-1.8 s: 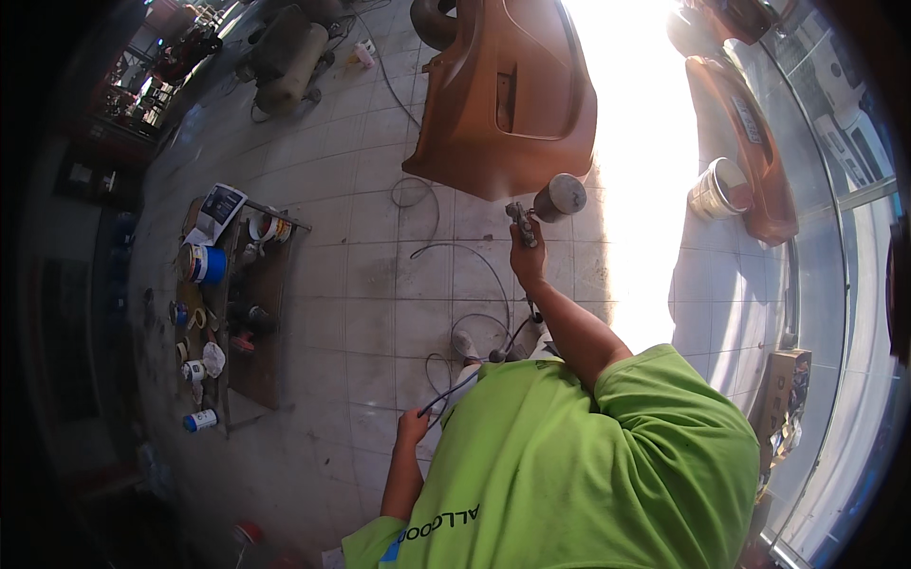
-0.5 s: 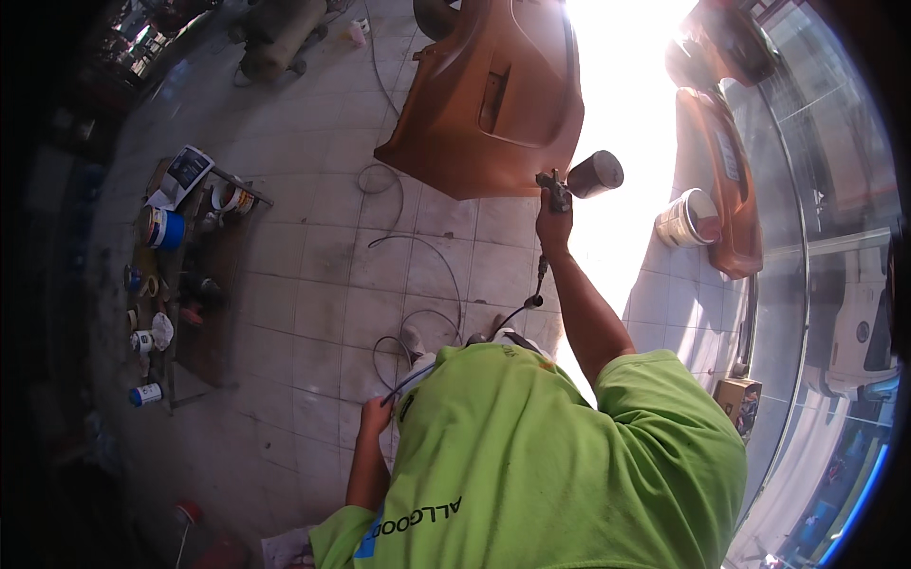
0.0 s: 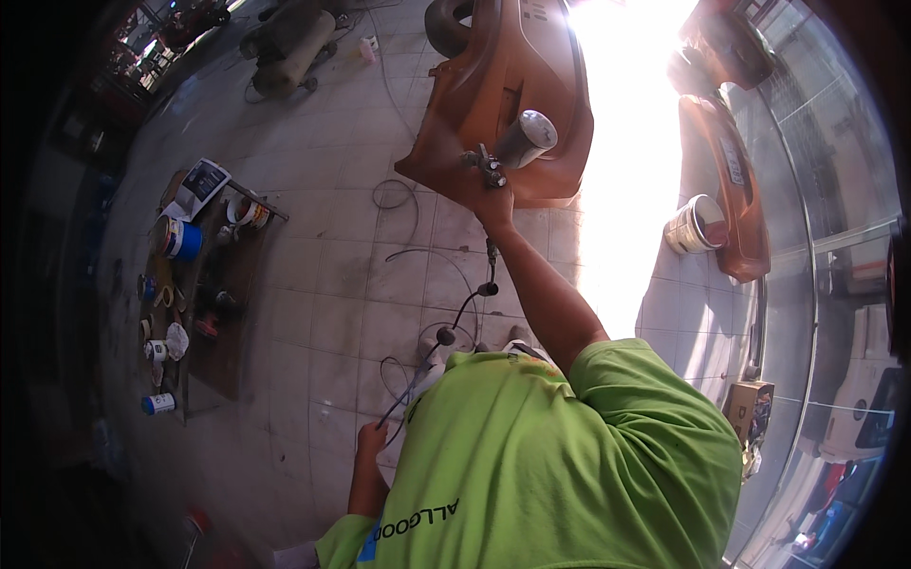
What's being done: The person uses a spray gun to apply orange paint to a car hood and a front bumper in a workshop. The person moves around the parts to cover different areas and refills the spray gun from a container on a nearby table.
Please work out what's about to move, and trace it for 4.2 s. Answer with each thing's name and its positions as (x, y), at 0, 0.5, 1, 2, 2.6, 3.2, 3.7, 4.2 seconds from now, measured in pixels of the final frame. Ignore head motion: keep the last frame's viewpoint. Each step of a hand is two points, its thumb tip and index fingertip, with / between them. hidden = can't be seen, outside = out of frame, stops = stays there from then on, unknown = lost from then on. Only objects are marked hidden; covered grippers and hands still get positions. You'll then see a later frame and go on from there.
metal spray gun with paint cup: (505, 155) (645, 190) (574, 236) (246, 343) (213, 360) (173, 414) (186, 360) (271, 316)
blue air hose with inline filters: (438, 346) (509, 345) (448, 362) hidden (211, 331) (189, 371) (214, 360) (247, 347)
crumpled white paper strainer: (177, 340) (177, 340) (177, 340) (177, 340) (176, 341) (152, 345) (147, 334) (183, 260)
left hand: (388, 421)/(387, 431) (424, 402)/(418, 406) (386, 428)/(380, 427) (242, 422)/(246, 420) (184, 362)/(188, 365) (164, 352)/(166, 351) (160, 350)/(159, 345) (175, 255)/(173, 257)
right hand: (477, 171)/(486, 167) (622, 191)/(625, 192) (547, 247)/(550, 240) (253, 359)/(244, 350) (209, 360)/(213, 359) (178, 410)/(186, 400) (182, 386)/(179, 369) (255, 342)/(266, 324)

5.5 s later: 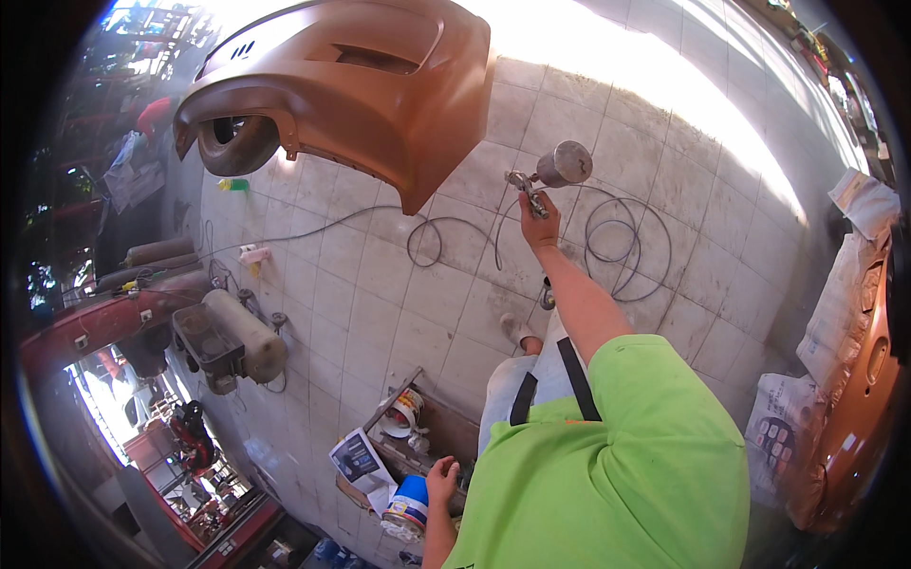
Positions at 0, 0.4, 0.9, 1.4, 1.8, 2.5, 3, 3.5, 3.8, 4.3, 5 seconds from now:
metal spray gun with paint cup: (544, 175) (527, 156) (541, 102) (526, 122) (525, 82) (509, 84) (543, 23) (512, 40) (477, 38) outside (334, 299)
blue air hose with inline filters: (547, 297) (570, 290) (600, 242) (590, 256) (606, 215) (624, 168) (634, 142) (626, 154) (631, 139) (620, 162) (501, 333)
left hand: (457, 463)/(452, 456) (469, 427)/(466, 421) (479, 415)/(476, 409) (475, 406)/(471, 400) (467, 397)/(465, 393) (543, 352)/(537, 350) (555, 376)/(550, 372) (553, 369)/(547, 367) (552, 356)/(546, 354) (560, 394)/(556, 392) (501, 347)/(483, 320)
right hand: (520, 193)/(529, 198) (508, 185)/(516, 185) (525, 131)/(532, 129) (512, 152)/(519, 153) (516, 112)/(524, 116) (515, 111)/(512, 113) (532, 41)/(542, 46) (507, 63)/(506, 63) (489, 62)/(481, 61) (526, 9)/(538, 9) (349, 350)/(336, 311)

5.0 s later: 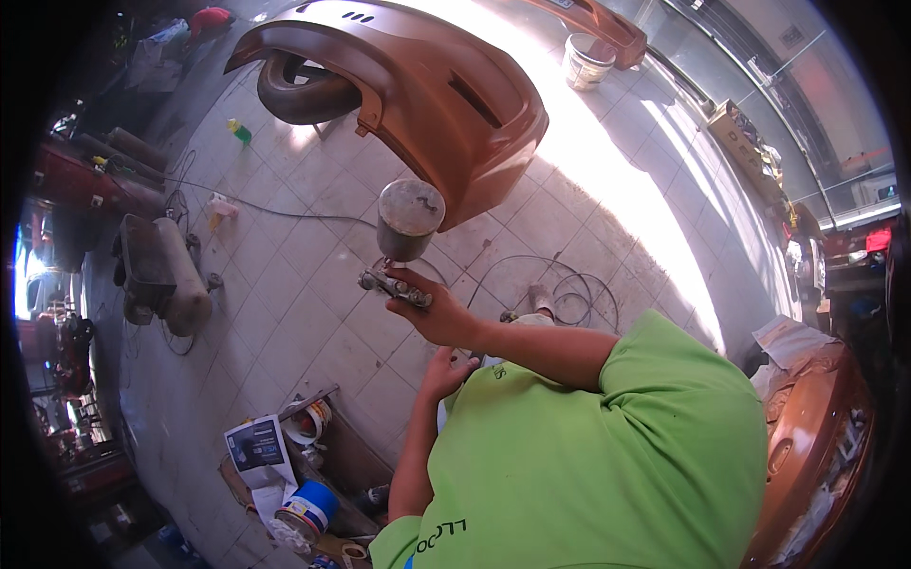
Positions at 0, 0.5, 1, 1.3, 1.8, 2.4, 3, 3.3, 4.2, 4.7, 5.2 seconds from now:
metal spray gun with paint cup: (399, 253) (382, 190) (394, 171) (422, 198) (395, 187) (304, 71) (229, 55) (215, 61) (263, 42) (320, 81) (392, 189)
blue air hose with inline filters: (477, 353) (410, 339) (317, 307) (280, 268) (222, 219) (202, 161) (173, 157) (170, 163) (190, 132) (213, 111) (238, 126)
left hand: (474, 363)/(463, 338) (397, 355)/(407, 335) (290, 320)/(292, 309) (251, 265)/(263, 250) (205, 211)/(221, 200) (189, 159)/(200, 151) (165, 156)/(172, 154) (161, 164)/(169, 162) (183, 127)/(193, 123) (197, 110)/(220, 100) (224, 119)/(248, 110)
right hand: (390, 301)/(390, 265) (345, 224)/(366, 201) (357, 178)/(372, 170) (393, 190)/(400, 197) (379, 169)/(389, 178) (289, 74)/(303, 74) (218, 68)/(229, 61) (204, 73)/(212, 67) (250, 48)/(265, 47) (307, 78)/(319, 83) (383, 167)/(384, 187)

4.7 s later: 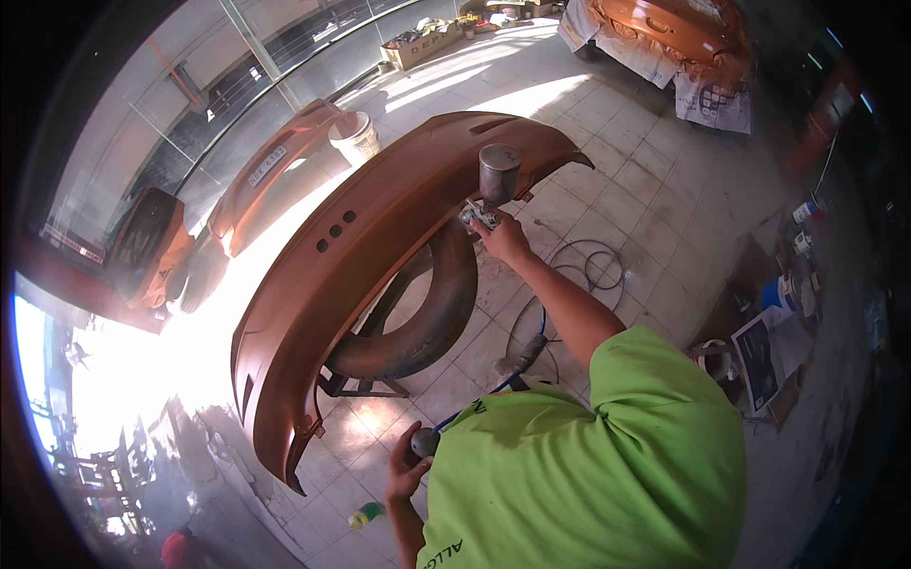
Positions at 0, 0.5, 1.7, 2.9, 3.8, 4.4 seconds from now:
metal spray gun with paint cup: (491, 196) (605, 137) (610, 114) (265, 326) (251, 434) (425, 198)
blue air hose with inline filters: (444, 424) (526, 310) (540, 293) (419, 511) (434, 534) (434, 450)
left hand: (437, 457)/(419, 422) (507, 344)/(497, 304) (514, 339)/(510, 306) (416, 534)/(413, 522) (437, 555)/(433, 545) (419, 479)/(423, 476)
right hand: (473, 222)/(480, 213) (586, 148)/(593, 158) (584, 119)/(592, 129) (268, 356)/(279, 346) (264, 457)/(265, 441) (404, 230)/(416, 212)

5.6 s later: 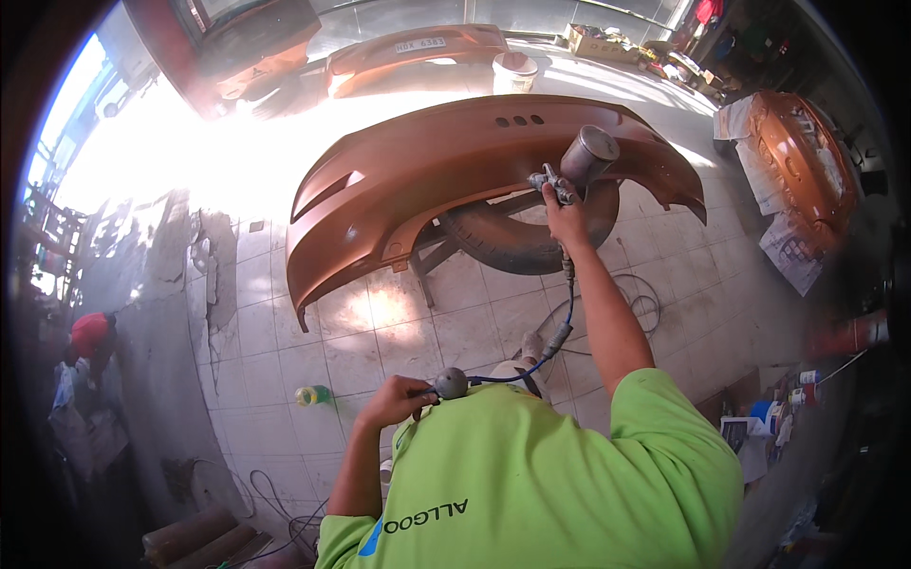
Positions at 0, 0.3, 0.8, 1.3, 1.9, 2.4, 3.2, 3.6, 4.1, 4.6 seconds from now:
metal spray gun with paint cup: (571, 174) (398, 201) (277, 308) (370, 219) (325, 279) (378, 274) (723, 335) (763, 311) (778, 243) (769, 174)
blue air hose with inline filters: (467, 380) (400, 422) (379, 442) (390, 430) (392, 429) (420, 416) (560, 355) (634, 326) (678, 290) (713, 251)
left hand: (441, 393)/(441, 395) (382, 439)/(385, 442) (368, 460)/(373, 461) (372, 444)/(378, 444) (372, 444)/(375, 445) (402, 427)/(399, 431) (551, 326)/(546, 326) (631, 304)/(625, 305) (671, 284)/(661, 285) (707, 247)/(702, 249)
right hand: (550, 182)/(557, 180) (366, 235)/(387, 218) (267, 341)/(280, 327) (346, 250)/(364, 236) (322, 325)/(330, 303) (378, 319)/(384, 293) (707, 346)/(713, 337) (750, 313)/(753, 309) (772, 249)/(771, 245) (773, 187)/(767, 179)

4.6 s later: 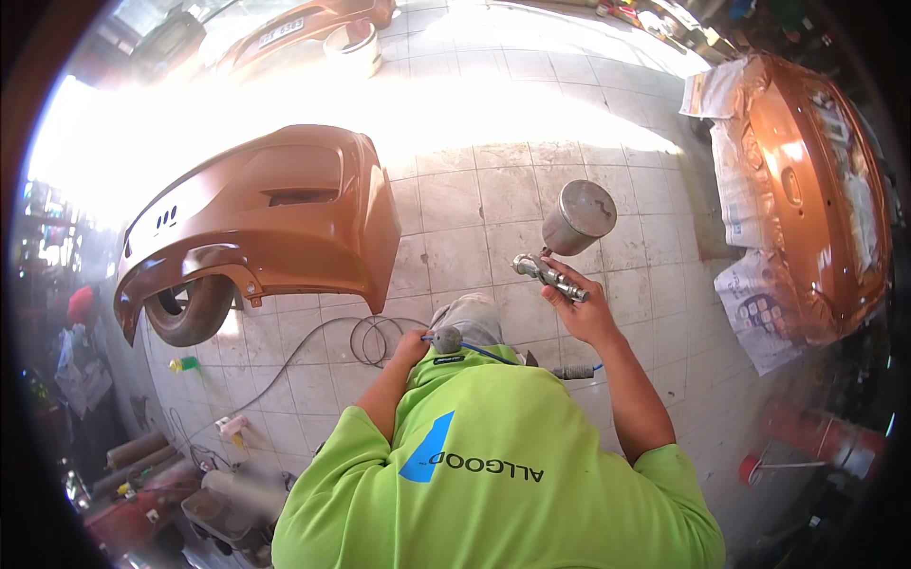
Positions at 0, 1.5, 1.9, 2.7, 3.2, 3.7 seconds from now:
metal spray gun with paint cup: (558, 246) (325, 23) (264, 104) (184, 190) (140, 199) (264, 168)
blue air hose with inline filters: (455, 341) (472, 118) (494, 102) (396, 67) (335, 68) (436, 57)
left hand: (431, 337)/(432, 335) (481, 119)/(481, 126) (492, 96)/(489, 103) (413, 45)/(424, 52) (362, 38)/(377, 43) (457, 35)/(465, 36)
right hand: (542, 289)/(546, 260) (364, 19)/(335, 27) (311, 89)/(285, 106) (211, 169)/(197, 191) (166, 192)/(150, 206) (296, 145)/(274, 173)

